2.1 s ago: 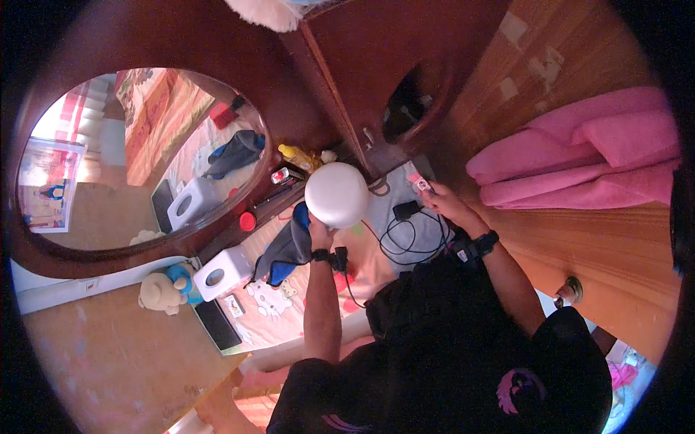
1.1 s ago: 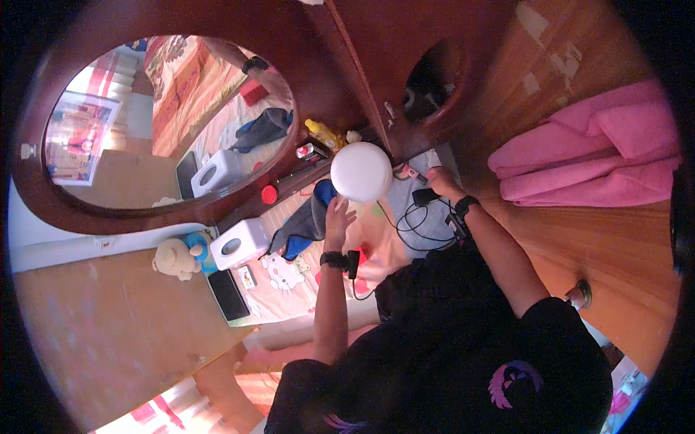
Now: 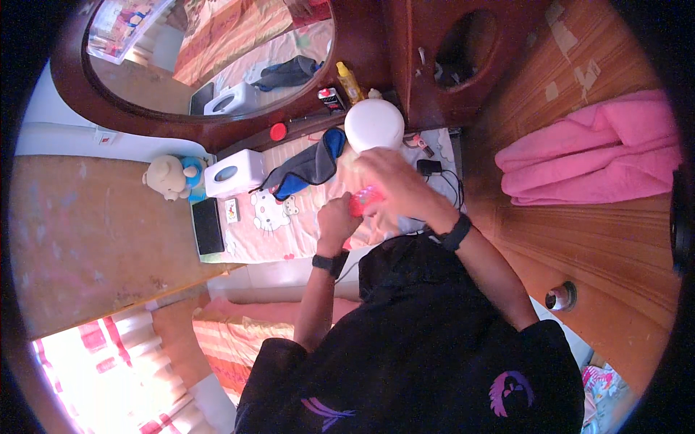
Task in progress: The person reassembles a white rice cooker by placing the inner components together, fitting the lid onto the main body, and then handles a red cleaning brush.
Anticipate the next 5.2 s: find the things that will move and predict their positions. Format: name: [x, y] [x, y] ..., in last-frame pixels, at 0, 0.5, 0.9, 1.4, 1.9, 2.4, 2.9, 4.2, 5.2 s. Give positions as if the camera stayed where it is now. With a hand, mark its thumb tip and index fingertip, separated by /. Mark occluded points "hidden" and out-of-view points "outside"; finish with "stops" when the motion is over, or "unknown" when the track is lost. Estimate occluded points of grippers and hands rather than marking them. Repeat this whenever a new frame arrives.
red cleaning brush: [367, 201] [356, 164] [372, 176] [532, 108] [428, 170] [480, 162] [468, 145] [463, 111] [474, 109]
left hand: [365, 217]/[351, 203] [291, 163]/[270, 147] [335, 150]/[359, 127] [451, 173]/[409, 107] [389, 190]/[362, 154] [347, 149]/[346, 116] [336, 147]/[348, 118] [333, 180]/[299, 130] [355, 181]/[310, 136]
right hand: [370, 207]/[360, 165] [373, 178]/[371, 158] [374, 155]/[351, 150] [528, 102]/[440, 46] [603, 139]/[532, 39] [532, 235]/[514, 51] [507, 237]/[493, 59] [616, 176]/[572, 72] [546, 123]/[502, 65]

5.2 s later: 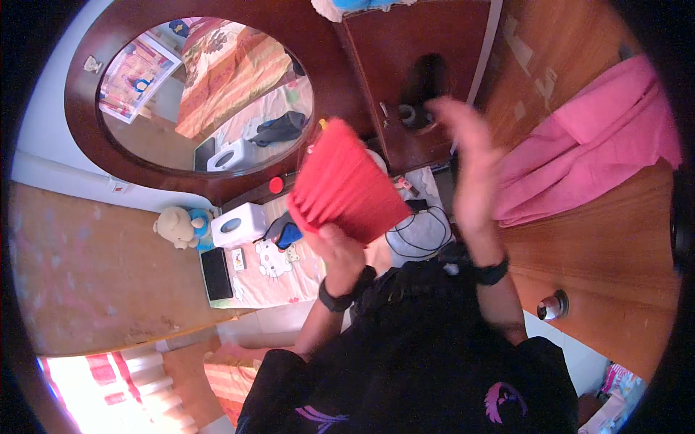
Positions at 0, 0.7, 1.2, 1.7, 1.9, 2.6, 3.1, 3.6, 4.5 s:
red cleaning brush: [342, 188] [383, 156] [379, 175] [428, 146] [452, 147] [396, 176] [396, 205] [402, 213] [379, 164]
left hand: [329, 229]/[296, 193] [381, 214]/[363, 176] [349, 200]/[366, 167] [402, 223]/[383, 183] [396, 220]/[393, 207] [344, 206]/[326, 192] [378, 229]/[356, 202] [365, 232]/[377, 203] [374, 210]/[399, 199]
right hand: [483, 153]/[445, 108] [399, 222]/[414, 159] [406, 197]/[408, 175] [455, 176]/[433, 161] [472, 180]/[435, 166] [422, 199]/[431, 171] [427, 212]/[437, 159] [403, 225]/[398, 194] [380, 210]/[373, 171]

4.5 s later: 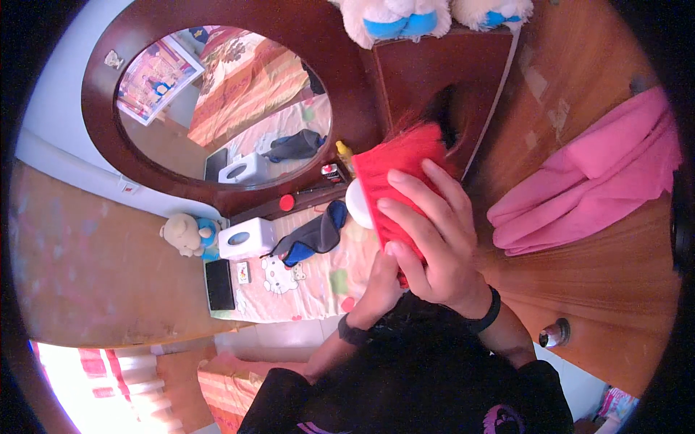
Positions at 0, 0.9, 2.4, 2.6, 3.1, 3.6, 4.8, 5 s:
red cleaning brush: [400, 193] [385, 263] [387, 232] [392, 230] [358, 249] [347, 322] [225, 384] [235, 394]
left hand: [389, 236]/[414, 227] [376, 256]/[410, 254] [360, 234]/[387, 228] [361, 237]/[385, 230] [350, 277]/[330, 265] [336, 336]/[308, 330] [233, 393]/[226, 394] [239, 401]/[233, 404]
right hand: [401, 240]/[397, 202] [394, 155]/[397, 152] [434, 214]/[440, 229] [434, 224]/[433, 231] [401, 266]/[409, 213] [374, 327]/[369, 304] [247, 320]/[242, 312] [243, 288]/[244, 279]

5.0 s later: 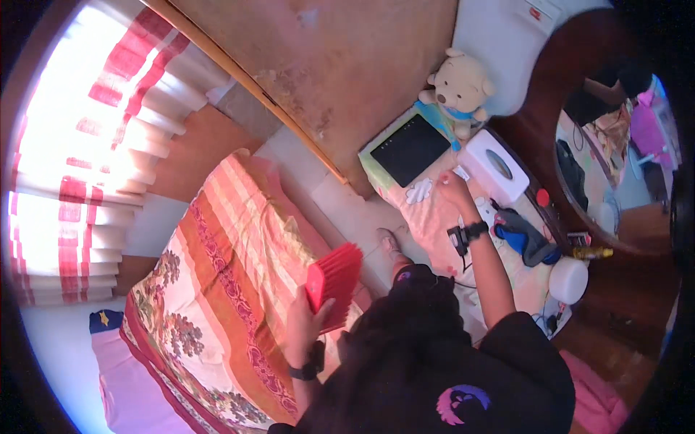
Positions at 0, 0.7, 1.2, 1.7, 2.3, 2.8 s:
red cleaning brush: [332, 285] [338, 253] [340, 216] [284, 165] [230, 42] [232, 77]
cream-colored comb: hidden hidden hidden hidden [254, 60] [265, 50]
left hand: [332, 301]/[311, 289] [336, 278]/[314, 278] [331, 233]/[319, 220] [263, 180]/[261, 160] [228, 77]/[214, 73] [227, 111]/[213, 92]
right hand: [435, 185]/[441, 178] [446, 155]/[448, 153] [458, 146]/[461, 137] [442, 152]/[442, 151] [282, 99]/[283, 79] [299, 80]/[298, 68]

